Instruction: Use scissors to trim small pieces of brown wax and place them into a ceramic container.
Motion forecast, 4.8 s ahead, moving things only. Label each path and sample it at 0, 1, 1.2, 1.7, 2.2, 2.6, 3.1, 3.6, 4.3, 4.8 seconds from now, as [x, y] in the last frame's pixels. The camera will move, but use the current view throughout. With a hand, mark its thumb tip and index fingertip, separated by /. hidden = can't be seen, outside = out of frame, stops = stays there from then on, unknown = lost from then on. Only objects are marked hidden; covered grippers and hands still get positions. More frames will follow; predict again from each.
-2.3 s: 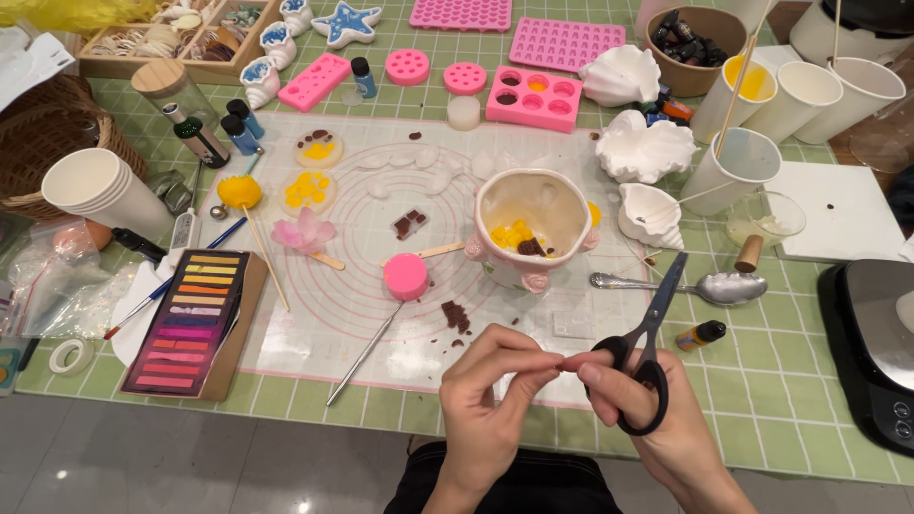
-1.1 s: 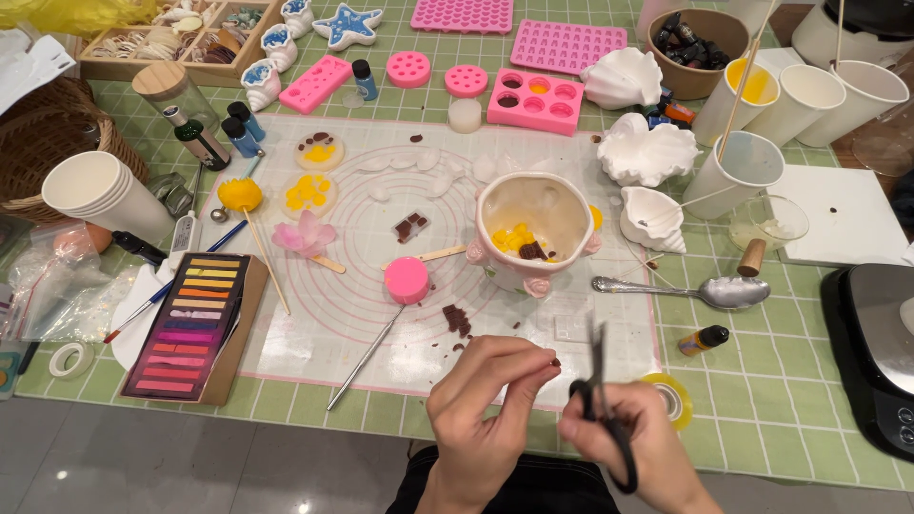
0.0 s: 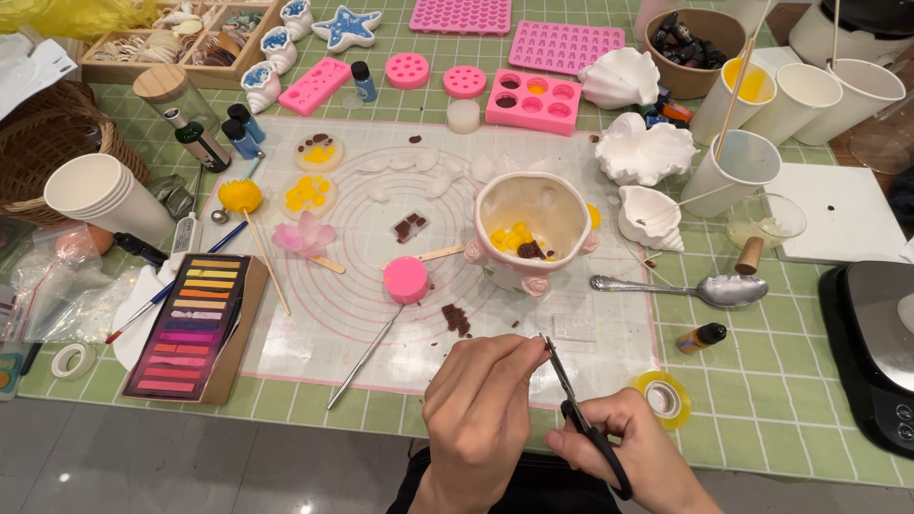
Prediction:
black-handled scissors: [576, 408] [569, 403] [570, 402] [644, 341] [656, 344] [651, 340] [664, 359] [659, 353] [660, 341] [654, 336]
tiny brown wax piece: [546, 344] [542, 343] [545, 346] [580, 376] [589, 382] [585, 380] [580, 375] [576, 368] [580, 360] [584, 365]
left hand: [528, 351]/[527, 340] [520, 352]/[526, 335] [520, 352]/[529, 336] [563, 378]/[566, 359] [575, 386]/[587, 369] [571, 380]/[583, 367] [576, 386]/[574, 379] [571, 369]/[576, 361] [576, 370]/[578, 352] [579, 373]/[582, 350]
right hand: [553, 438]/[581, 463] [548, 433]/[587, 462] [551, 431]/[581, 464] [592, 381]/[581, 380] [602, 377]/[592, 393] [601, 375]/[589, 383] [592, 384]/[584, 387] [590, 370]/[581, 370] [594, 364]/[588, 364] [596, 364]/[588, 371]

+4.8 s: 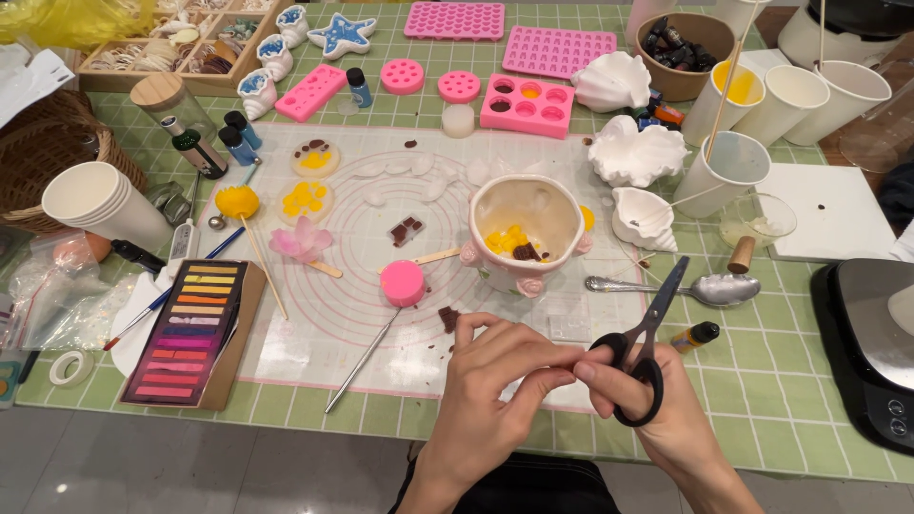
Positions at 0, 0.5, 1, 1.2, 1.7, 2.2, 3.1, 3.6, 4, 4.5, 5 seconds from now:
black-handled scissors: [643, 337] [641, 335] [629, 338] [612, 342] [580, 363] [563, 381] [561, 395] [563, 394] [563, 394] [570, 393] [574, 396]
jagged brown wax sheet: [448, 318] [448, 318] [448, 318] [448, 318] [442, 330] [462, 320] [531, 344] [529, 344] [531, 345] [485, 327] [466, 331]
left hand: [568, 376]/[570, 352] [560, 371]/[563, 358] [507, 225]/[513, 208] [485, 223]/[485, 213] [438, 333]/[434, 311] [446, 330]/[446, 324] [522, 350]/[520, 351] [522, 350]/[517, 351] [524, 353]/[519, 353] [488, 328]/[481, 319] [538, 354]/[537, 345]
right hand: [587, 366]/[580, 373] [581, 370]/[569, 368] [574, 372]/[575, 375] [564, 368]/[567, 370] [539, 383]/[542, 392] [543, 404]/[548, 420] [539, 420]/[556, 441] [541, 420]/[564, 446] [544, 419]/[564, 447] [548, 412]/[578, 439] [552, 415]/[581, 425]

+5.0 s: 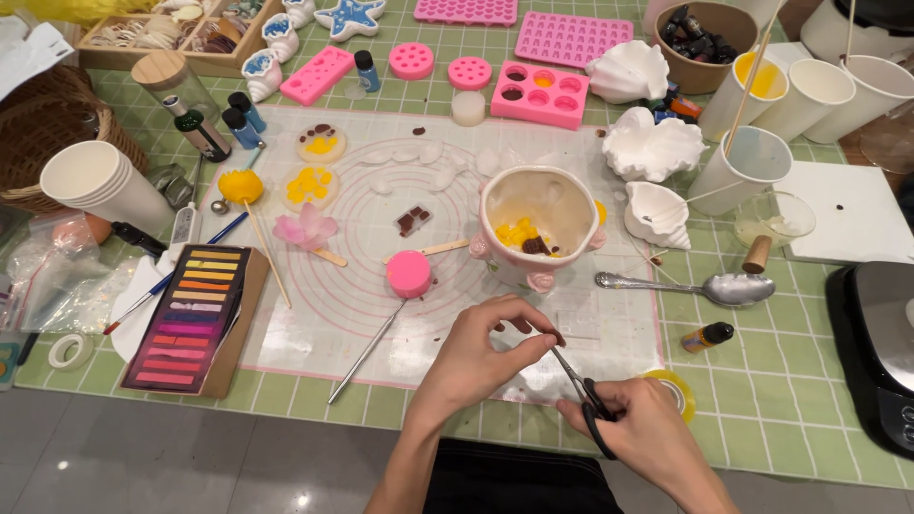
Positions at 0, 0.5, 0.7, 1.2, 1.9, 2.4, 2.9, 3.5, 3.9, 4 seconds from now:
small brown wax piece: [558, 338] [548, 314] [562, 330] [557, 332] [556, 332] [556, 331] [544, 330] [551, 341] stops
left hand: [551, 345]/[550, 337] [534, 315]/[541, 307] [547, 330]/[553, 327] [548, 332]/[552, 329] [547, 330]/[552, 328] [546, 330]/[551, 328] [534, 331]/[543, 325] [541, 344]/[554, 328] stops
right hand: [560, 408]/[588, 419] [562, 415]/[579, 431] [558, 412]/[581, 435] [560, 410]/[595, 439] [558, 404]/[593, 441] [558, 402]/[595, 443] [573, 400]/[590, 435] [571, 429]/[608, 455] stops

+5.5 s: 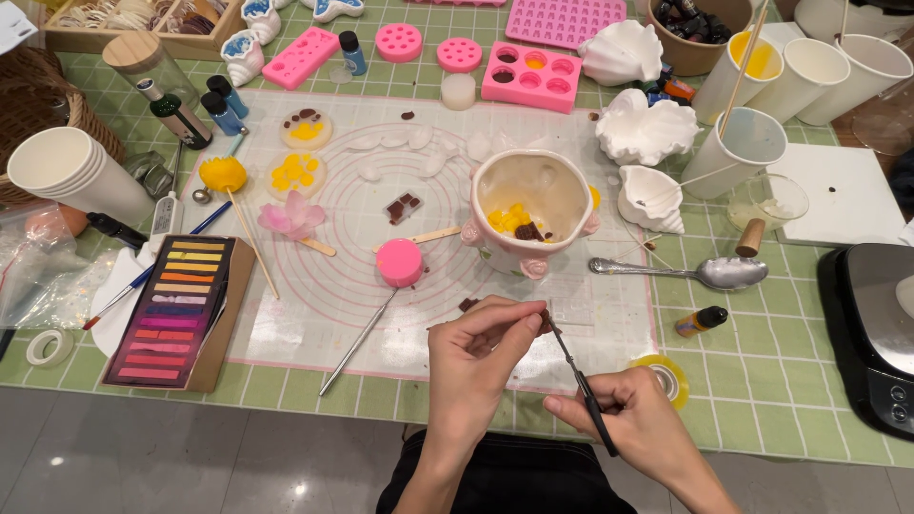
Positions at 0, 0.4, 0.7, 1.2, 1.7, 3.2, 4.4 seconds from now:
black-handled scissors: [578, 377] [580, 377] [580, 377] [577, 374] [582, 374] [649, 333] [570, 377]
small brown wax piece: [546, 321] [543, 323] [546, 322] [544, 318] [545, 317] [568, 336] [553, 326]
left hand: [533, 324]/[541, 304] [533, 324]/[541, 307] [534, 323]/[544, 306] [534, 318]/[543, 301] [536, 320]/[548, 304] [559, 344]/[562, 336] [544, 327]/[549, 326]
right hand: [555, 407]/[579, 430] [556, 404]/[592, 420] [556, 402]/[594, 429] [554, 401]/[571, 425] [558, 394]/[585, 434] [580, 350]/[577, 348] [558, 403]/[568, 425]

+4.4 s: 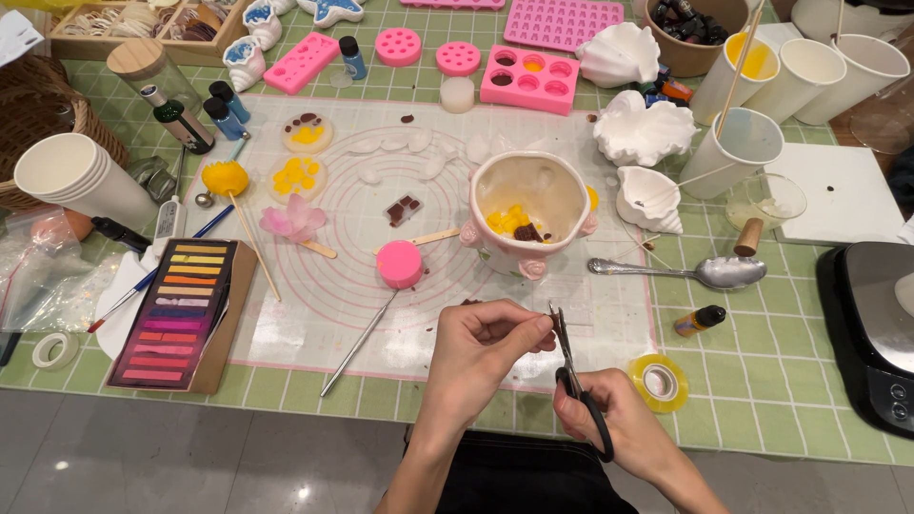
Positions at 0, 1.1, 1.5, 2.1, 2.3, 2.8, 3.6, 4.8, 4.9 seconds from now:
black-handled scissors: [570, 376] [602, 353] [620, 334] [577, 383] [575, 380] [563, 372] [635, 344] [568, 375] [567, 372]
small brown wax piece: [553, 324] [546, 328] [570, 356] [557, 330] [557, 329] [547, 319] [556, 358] [555, 327] [555, 326]
left hand: [544, 325]/[549, 325] [535, 330]/[543, 326] [560, 357]/[568, 352] [546, 332]/[556, 330] [548, 330]/[555, 328] [541, 320]/[545, 321] [548, 363]/[550, 364] [541, 334]/[545, 328] [542, 334]/[544, 328]
right hand: [558, 401]/[568, 423] [580, 373]/[564, 406] [588, 350]/[580, 377] [566, 411]/[581, 434] [561, 405]/[577, 432] [545, 391]/[572, 424] [574, 373]/[563, 360] [561, 403]/[563, 424] [558, 401]/[561, 423]

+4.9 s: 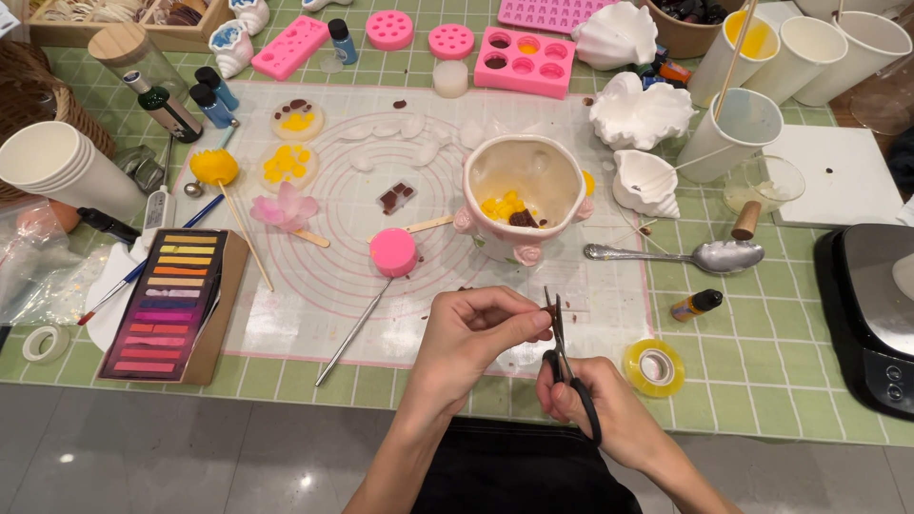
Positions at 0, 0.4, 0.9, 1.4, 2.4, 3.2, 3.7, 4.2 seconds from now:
black-handled scissors: [563, 360] [564, 362] [565, 365] [621, 319] [622, 313] [614, 288] [604, 315] [618, 318]
jagged brown wax sheet: [467, 288] [467, 288] [467, 288] [467, 288] [467, 288] [467, 288] [470, 306] [528, 342]
left hand: [537, 322]/[539, 315] [537, 320]/[541, 313] [536, 320]/[538, 316] [536, 336]/[539, 333] [542, 324]/[542, 313] [473, 196]/[475, 186] [471, 310]/[464, 299] [522, 346]/[521, 331]
right hand: [553, 389]/[556, 410] [548, 386]/[561, 413] [549, 385]/[567, 416] [578, 340]/[555, 351] [569, 321]/[560, 327] [561, 299]/[557, 308] [550, 335]/[537, 323] [558, 341]/[553, 342]

